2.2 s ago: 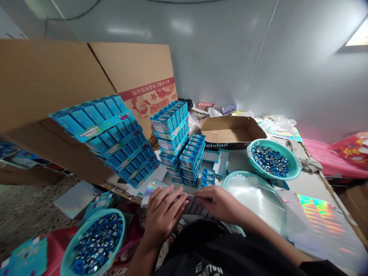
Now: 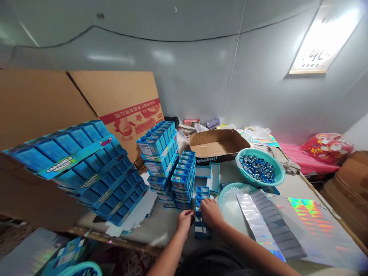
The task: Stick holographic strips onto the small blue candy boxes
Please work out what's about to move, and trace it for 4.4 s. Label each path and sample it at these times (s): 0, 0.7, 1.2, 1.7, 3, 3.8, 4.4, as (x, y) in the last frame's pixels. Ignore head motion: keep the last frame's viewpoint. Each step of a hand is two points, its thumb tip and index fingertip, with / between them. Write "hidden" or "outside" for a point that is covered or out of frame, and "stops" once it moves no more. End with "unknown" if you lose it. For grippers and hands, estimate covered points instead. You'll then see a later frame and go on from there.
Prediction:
folded holographic sticker sheet: (267, 225) (267, 225) (248, 216) (246, 213) (237, 230) (237, 242) (231, 237)
single tray of small blue candy boxes: (202, 212) (202, 212) (203, 210) (205, 208) (208, 200) stops
left hand: (198, 207)/(194, 212) (200, 216)/(197, 214) (205, 218)/(202, 215) (216, 238)/(217, 238) (213, 215)/(222, 211) (218, 224)/(218, 229) (213, 228)/(218, 218)
right hand: (203, 207)/(201, 208) (280, 216)/(285, 208) (243, 224)/(244, 227) (248, 219)/(247, 217) (223, 216)/(220, 221) (227, 229)/(220, 228) (225, 227)/(219, 230)

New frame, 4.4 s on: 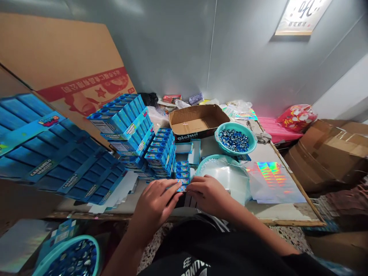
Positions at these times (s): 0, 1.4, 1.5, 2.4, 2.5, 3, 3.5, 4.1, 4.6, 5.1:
folded holographic sticker sheet: (189, 199) (193, 194) (194, 194) (194, 186) (206, 184) (226, 188) (240, 185) stops
holographic strip: hidden hidden hidden (179, 191) (173, 190) (179, 183) (177, 175) (177, 171) (178, 175) (172, 190)
left hand: (177, 194)/(182, 185) (181, 184)/(188, 177) (181, 182)/(186, 175) (176, 200)/(177, 203) (164, 189)/(161, 190) (175, 179)/(168, 182) (172, 172)/(169, 177) (171, 170)/(168, 175) (176, 173)/(171, 177) (172, 189)/(166, 190)
right hand: (190, 192)/(185, 195) (195, 181)/(194, 187) (194, 181)/(193, 186) (198, 173)/(195, 176) (209, 168)/(207, 171) (235, 175)/(234, 169) (174, 176)/(176, 176) (177, 168)/(179, 172) (178, 174)/(180, 178) (173, 193)/(175, 194)

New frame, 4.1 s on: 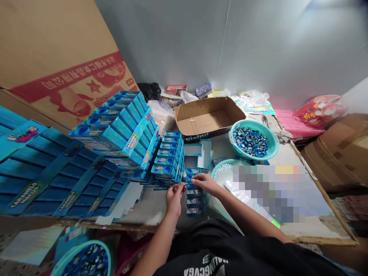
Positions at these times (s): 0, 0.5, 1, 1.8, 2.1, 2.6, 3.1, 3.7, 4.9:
holographic strip: (189, 182) (194, 195) (188, 222) (174, 252) (175, 238) (177, 229) (177, 236) (190, 219) (190, 191)
left hand: (183, 183)/(179, 186) (191, 193)/(184, 194) (188, 215)/(180, 214) (173, 241)/(156, 218) (178, 237)/(181, 224) (178, 231)/(180, 231) (175, 232)/(178, 228) (196, 219)/(185, 206) (186, 188)/(184, 184)
right hand: (190, 180)/(191, 183) (195, 195)/(195, 197) (192, 225)/(192, 220) (183, 253)/(185, 246) (180, 240)/(182, 233) (181, 229)/(185, 222) (183, 226)/(183, 218) (193, 205)/(197, 202) (192, 187)/(194, 191)

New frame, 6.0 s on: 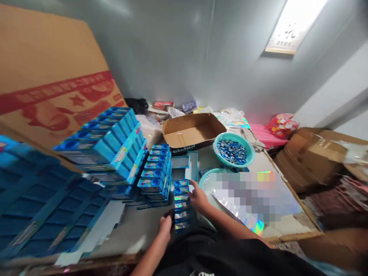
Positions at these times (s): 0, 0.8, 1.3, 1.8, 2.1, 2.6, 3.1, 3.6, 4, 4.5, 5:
folded holographic sticker sheet: (243, 202) (236, 207) (237, 208) (242, 212) (198, 211) (180, 216) (162, 246) (184, 268) (185, 274) outside outside
single tray of small blue candy boxes: (182, 204) (188, 214) stops
left hand: (174, 210)/(174, 212) (158, 260)/(154, 254) unknown
right hand: (193, 190)/(192, 179) (247, 203)/(250, 197) (240, 200)/(246, 199) (241, 195)/(242, 194) (221, 204)/(219, 196) (214, 211)/(208, 210) (200, 238)/(193, 209) (212, 241)/(211, 251) (203, 264)/(194, 246) (184, 275)/outside outside

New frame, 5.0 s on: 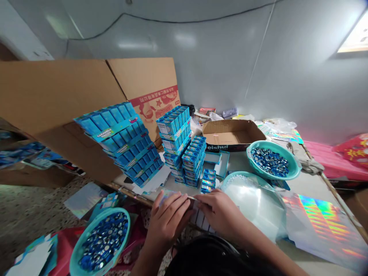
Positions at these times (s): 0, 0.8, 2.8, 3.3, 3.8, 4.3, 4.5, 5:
folded holographic sticker sheet: (194, 210) (198, 207) (277, 210) stops
single tray of small blue candy boxes: (208, 183) (208, 183) (203, 203) (199, 209) stops
holographic strip: hidden (189, 199) hidden (181, 213) (189, 185) (193, 174) (201, 170) (199, 170)
left hand: (187, 210)/(191, 201) (186, 211)/(194, 205) (188, 209)/(196, 215) (178, 207)/(177, 212) (176, 177)/(179, 172) (178, 172)/(183, 162) (182, 169)/(187, 162) (173, 162)/(181, 155)
right hand: (198, 203)/(193, 210) (206, 200)/(203, 207) (204, 190)/(206, 180) (201, 189)/(202, 182) (192, 185)/(194, 177) (198, 173)/(203, 162) (208, 173)/(209, 163) (210, 174)/(207, 163)

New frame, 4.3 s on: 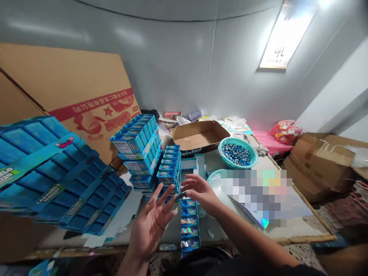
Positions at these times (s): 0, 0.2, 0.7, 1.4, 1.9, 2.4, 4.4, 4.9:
folded holographic sticker sheet: (254, 195) (254, 195) (254, 195) (254, 195) (254, 195) (254, 195) (215, 200) (232, 229)
holographic strip: (179, 195) (187, 188) (186, 190) (170, 221) (159, 249) (175, 248) hidden hidden
left hand: (160, 200)/(162, 184) (164, 195)/(168, 182) (150, 191)/(159, 178) (168, 220)/(163, 211) (161, 253)/(164, 250) (172, 247)/(170, 251) (186, 214)/(179, 215) (211, 222)/(220, 203)
right hand: (186, 194)/(187, 178) (197, 190)/(194, 178) (201, 191)/(193, 179) (172, 222)/(171, 213) (164, 244)/(164, 243) (199, 206)/(198, 208) (225, 190)/(221, 193) (230, 205)/(229, 214)

